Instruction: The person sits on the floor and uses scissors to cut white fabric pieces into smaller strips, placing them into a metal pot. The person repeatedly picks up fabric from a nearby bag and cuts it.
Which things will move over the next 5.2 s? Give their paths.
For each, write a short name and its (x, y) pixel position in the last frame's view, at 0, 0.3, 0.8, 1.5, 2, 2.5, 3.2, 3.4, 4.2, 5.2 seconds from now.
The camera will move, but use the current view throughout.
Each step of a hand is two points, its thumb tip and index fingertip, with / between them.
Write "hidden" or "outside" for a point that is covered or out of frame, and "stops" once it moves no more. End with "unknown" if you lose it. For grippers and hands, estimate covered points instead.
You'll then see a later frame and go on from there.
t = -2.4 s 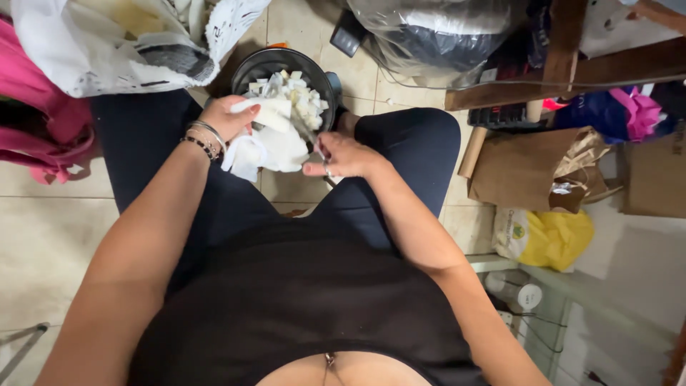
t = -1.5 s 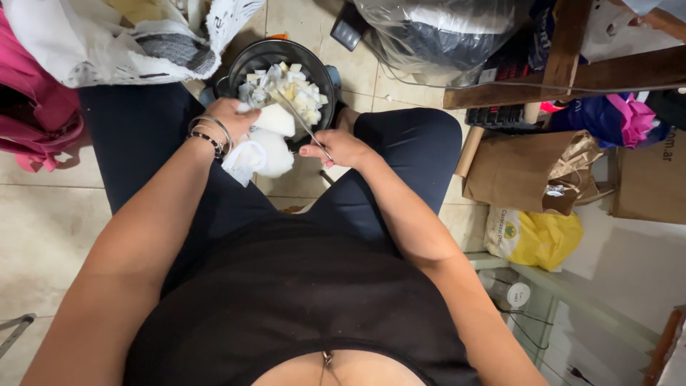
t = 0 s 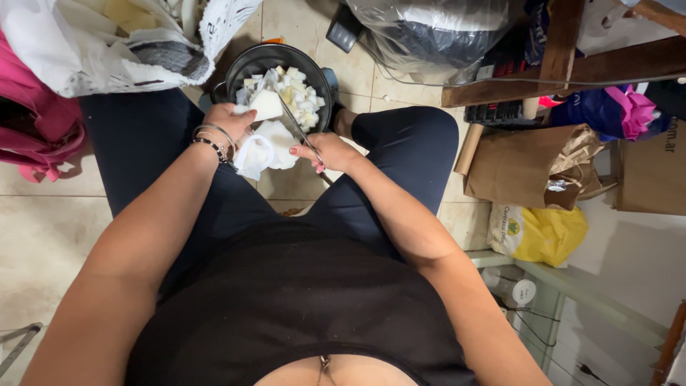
bunch of white fabric: (265, 139) (266, 139) (266, 145) (266, 141) (268, 144) (266, 142) (265, 147) (264, 147) (265, 150) (269, 154)
left hand: (264, 116)/(249, 118) (264, 113)/(248, 108) (267, 118)/(254, 119) (258, 101)/(256, 117) (264, 114)/(254, 118) (265, 115)/(251, 108) (260, 122)/(249, 124) (256, 118)/(247, 118) (262, 121)/(252, 123) (270, 113)/(261, 123)
right hand: (290, 150)/(307, 159) (295, 159)/(314, 160) (292, 160)/(311, 160) (287, 148)/(301, 164) (286, 150)/(303, 161) (294, 163)/(318, 160) (293, 164)/(310, 164) (295, 160)/(313, 162) (294, 168)/(312, 167) (288, 150)/(306, 160)

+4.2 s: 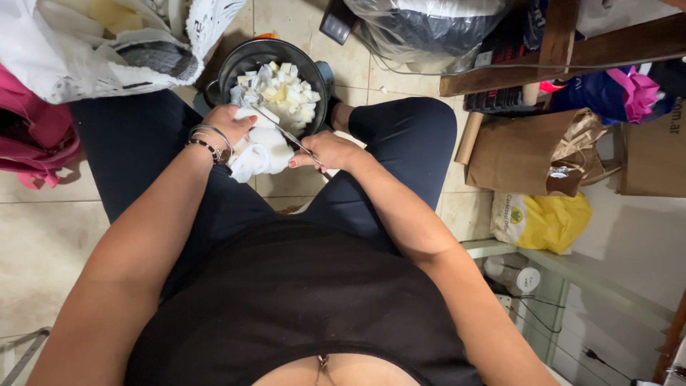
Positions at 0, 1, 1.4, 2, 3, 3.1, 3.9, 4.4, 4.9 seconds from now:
metal scissors: (294, 139) (292, 129) (295, 130) (290, 139) (326, 79) (334, 80) (386, 79) (390, 80) (387, 75)
bunch of white fabric: (260, 148) (265, 153) (261, 147) (264, 156) (280, 119) (280, 111) (334, 56) (340, 55) (333, 50)
left hand: (255, 119)/(245, 122) (263, 110)/(255, 121) (249, 110)/(248, 115) (259, 115)/(255, 112) (267, 113)/(251, 62) (267, 109)/(245, 62) (254, 108)/(255, 105) (263, 130)/(258, 133) (265, 101)/(268, 99)
right hand: (289, 166)/(307, 164) (282, 148)/(301, 157) (286, 146)/(305, 162) (281, 156)/(300, 164) (302, 115)/(305, 105) (307, 105)/(313, 98) (360, 70)/(361, 74) (364, 71)/(363, 77) (364, 62)/(362, 70)

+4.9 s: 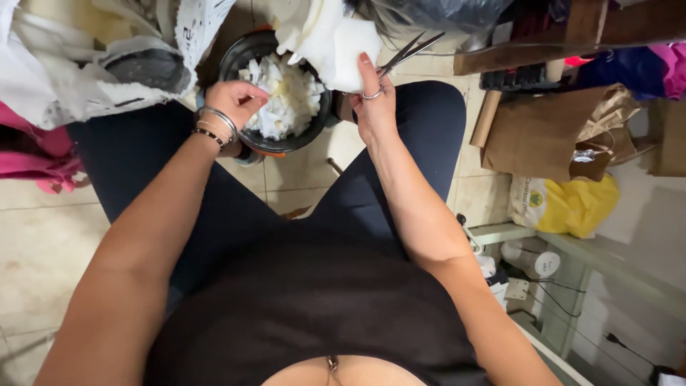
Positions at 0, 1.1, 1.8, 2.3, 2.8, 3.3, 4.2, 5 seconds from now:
metal scissors: (390, 66) (298, 125) (287, 131) (292, 134) (285, 133) (287, 131) (299, 114) (293, 118)
bunch of white fabric: (330, 43) (240, 112) (252, 127) (250, 128) (254, 129) (253, 130) (252, 143) (247, 137)
left hand: (264, 99)/(267, 96) (222, 82)/(208, 74) (246, 96)/(231, 96) (241, 97)/(224, 103) (248, 98)/(236, 95) (245, 99)/(231, 102) (261, 117)/(253, 93) (249, 109)/(240, 88)
right hand: (364, 55)/(363, 62) (290, 165)/(305, 150) (273, 150)/(291, 154) (278, 149)/(296, 156) (271, 158)/(298, 154) (278, 155)/(297, 159) (292, 131)/(304, 155) (284, 142)/(298, 153)

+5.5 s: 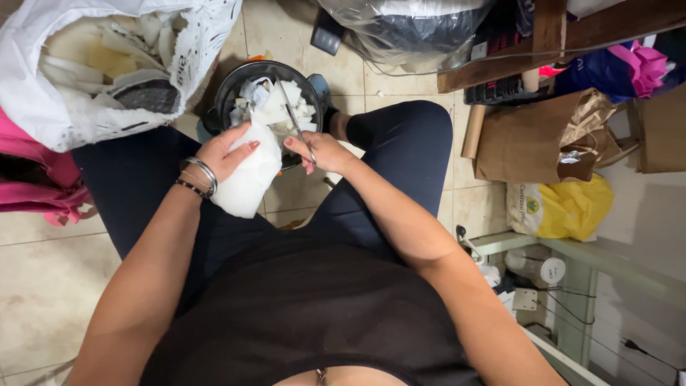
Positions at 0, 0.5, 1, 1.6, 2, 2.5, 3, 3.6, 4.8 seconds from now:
metal scissors: (297, 128) (291, 130) (287, 135) (288, 137) (287, 132) (283, 144) (288, 137) (294, 155) (291, 158)
left hand: (254, 143)/(250, 124) (240, 133)/(231, 118) (248, 138)/(242, 120) (252, 144)/(250, 122) (245, 139)/(238, 121) (249, 139)/(243, 121) (251, 139)/(243, 123) (261, 153)/(266, 140) (253, 150)/(255, 135)
right hand: (284, 140)/(298, 157) (280, 145)/(296, 165) (282, 157)/(295, 167) (283, 150)/(300, 169) (283, 154)/(298, 165) (283, 165)/(297, 175) (282, 160)/(295, 166) (294, 187)/(311, 169) (284, 182)/(302, 178)

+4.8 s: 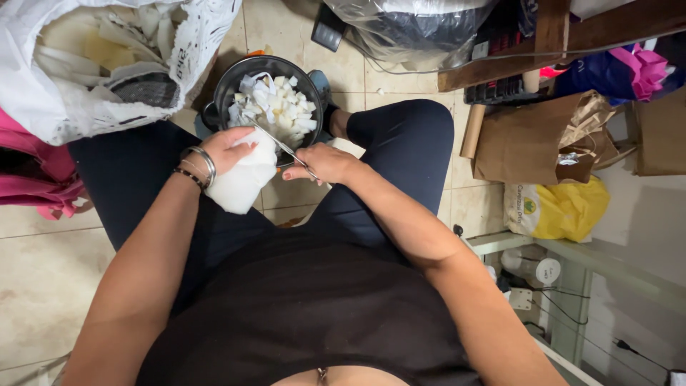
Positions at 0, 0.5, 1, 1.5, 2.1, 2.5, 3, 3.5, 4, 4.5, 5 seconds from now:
metal scissors: (292, 154) (300, 116) (299, 120) (292, 118) (298, 156) (289, 157) (288, 158) (288, 159) (298, 145) (305, 116) (280, 163)
bunch of white fabric: (243, 172) (263, 159) (277, 188) (256, 162) (253, 168) (257, 170) (267, 175) (265, 178) (270, 182) (266, 171) (240, 175)
left hand: (252, 145)/(255, 130) (273, 162)/(263, 119) (289, 176)/(290, 156) (267, 156)/(254, 136) (264, 146)/(256, 131) (267, 137)/(257, 127) (277, 146)/(271, 135) (275, 147)/(267, 138) (286, 165)/(281, 148) (273, 143)/(272, 135) (255, 149)/(250, 139)
right hand: (284, 178)/(302, 174) (280, 150)/(281, 129) (289, 171)/(278, 140) (283, 160)/(282, 134) (295, 195)/(310, 171) (283, 185)/(301, 172) (284, 185)/(302, 173) (284, 183)/(302, 178) (289, 176)/(293, 157) (291, 150)/(293, 145) (278, 197)/(289, 181)

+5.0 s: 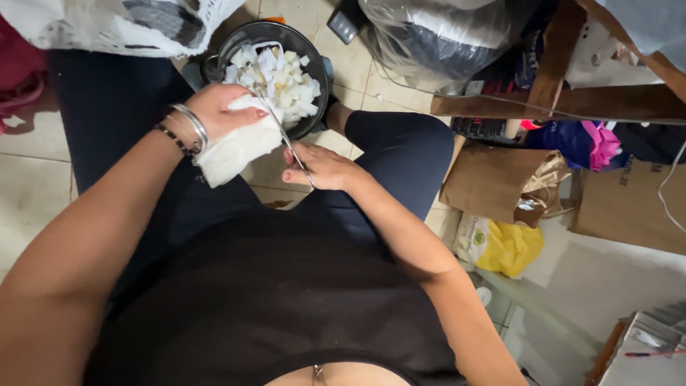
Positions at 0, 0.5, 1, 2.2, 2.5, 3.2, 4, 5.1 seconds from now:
metal scissors: (287, 143) (290, 141) (289, 139) (297, 154) (295, 149) (296, 151) (301, 142) (294, 135)
bunch of white fabric: (240, 144) (245, 141) (249, 147) (247, 152) (245, 149) (248, 151) (256, 142) (255, 139)
left hand: (265, 122)/(259, 110) (272, 115)/(266, 109) (276, 122)/(269, 117) (275, 138)/(271, 128) (271, 130)/(263, 126) (269, 134)/(266, 134) (277, 123)/(275, 119) (279, 124)/(267, 108)
right hand: (280, 178)/(290, 163) (280, 167)/(297, 160) (278, 162)/(293, 163) (294, 189)/(307, 172) (289, 180)/(308, 166) (288, 177)/(309, 166) (287, 160)/(306, 161) (281, 167)/(301, 155)

